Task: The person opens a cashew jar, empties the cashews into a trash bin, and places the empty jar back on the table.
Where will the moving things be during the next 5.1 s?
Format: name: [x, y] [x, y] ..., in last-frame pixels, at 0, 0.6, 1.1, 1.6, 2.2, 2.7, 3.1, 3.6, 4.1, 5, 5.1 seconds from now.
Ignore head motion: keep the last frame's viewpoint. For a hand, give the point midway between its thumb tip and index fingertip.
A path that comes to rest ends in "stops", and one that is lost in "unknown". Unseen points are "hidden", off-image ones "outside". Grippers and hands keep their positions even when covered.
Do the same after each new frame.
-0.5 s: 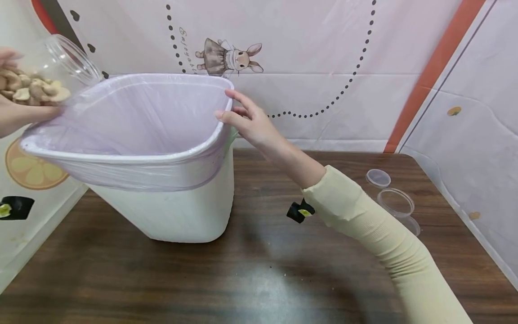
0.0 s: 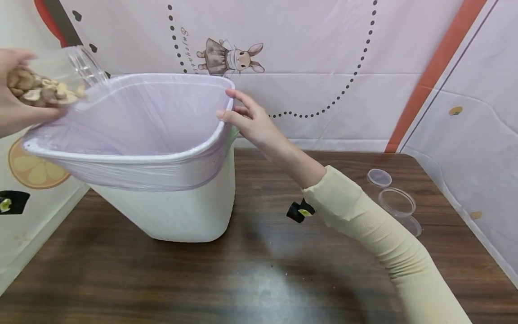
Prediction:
clear plastic cashew jar: [55, 79] [63, 84] [74, 88] [82, 94] [80, 93] [90, 100] [86, 99] [87, 101] [103, 108] [101, 104] [100, 104]
left hand: [48, 76] [49, 81] [54, 85] [62, 87] [62, 87] [68, 89] [69, 88] [69, 91] [78, 95] stops

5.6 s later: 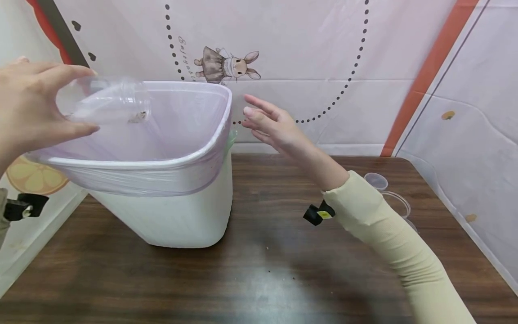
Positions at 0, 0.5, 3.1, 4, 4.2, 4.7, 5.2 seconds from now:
clear plastic cashew jar: [104, 101] [115, 97] [290, 108] [332, 139] [334, 142] [340, 149] hidden
left hand: [85, 96] [99, 95] [274, 138] [326, 146] [327, 149] [335, 155] unknown
right hand: [243, 104] [269, 104] [371, 111] [402, 135] [404, 140] [407, 149] unknown

